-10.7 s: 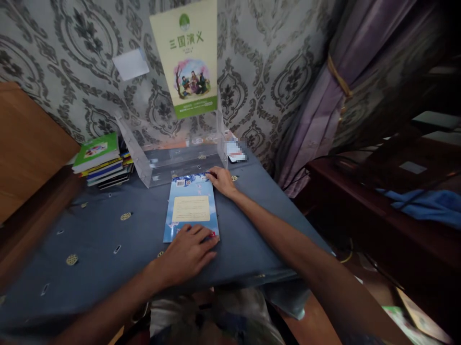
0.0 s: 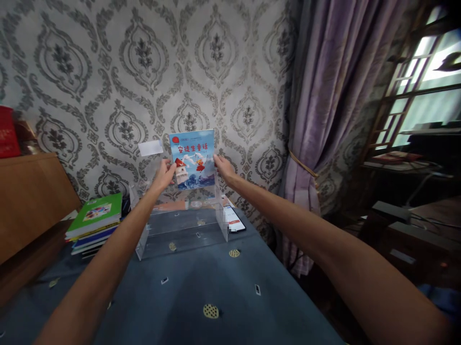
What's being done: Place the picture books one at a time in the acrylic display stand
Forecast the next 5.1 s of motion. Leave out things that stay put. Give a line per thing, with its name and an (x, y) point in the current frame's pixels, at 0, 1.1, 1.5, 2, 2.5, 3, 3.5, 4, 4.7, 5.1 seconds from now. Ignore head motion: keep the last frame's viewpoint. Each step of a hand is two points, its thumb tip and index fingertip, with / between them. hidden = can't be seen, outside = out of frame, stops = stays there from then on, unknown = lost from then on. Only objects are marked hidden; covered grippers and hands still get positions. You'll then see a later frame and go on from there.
green picture book: (97, 213) (93, 214) (92, 218) (93, 227) (94, 253) (106, 324) (105, 325) (139, 344) (200, 321) (196, 323)
left hand: (174, 165)/(172, 162) (111, 224)/(103, 216) (99, 231)/(100, 223) (94, 242)/(99, 241) (95, 279)/(101, 266) (111, 313)/(105, 294) (110, 307)/(105, 289) (140, 323)/(137, 296) (200, 305)/(193, 279) (183, 279)/(187, 265)
right hand: (212, 154)/(210, 161) (179, 308)/(172, 308) (179, 312)/(172, 311) (179, 313)/(172, 311) (180, 308)/(173, 307) (183, 303)/(175, 305) (183, 302)/(176, 304) (190, 293)/(182, 290) (203, 277)/(199, 270) (202, 281)/(196, 269)

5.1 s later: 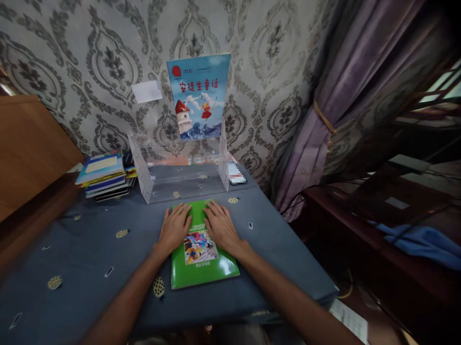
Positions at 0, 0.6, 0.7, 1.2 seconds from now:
right hand: (205, 218)/(201, 211) (194, 220)/(189, 208) (198, 218)/(194, 206) (205, 212)/(202, 203)

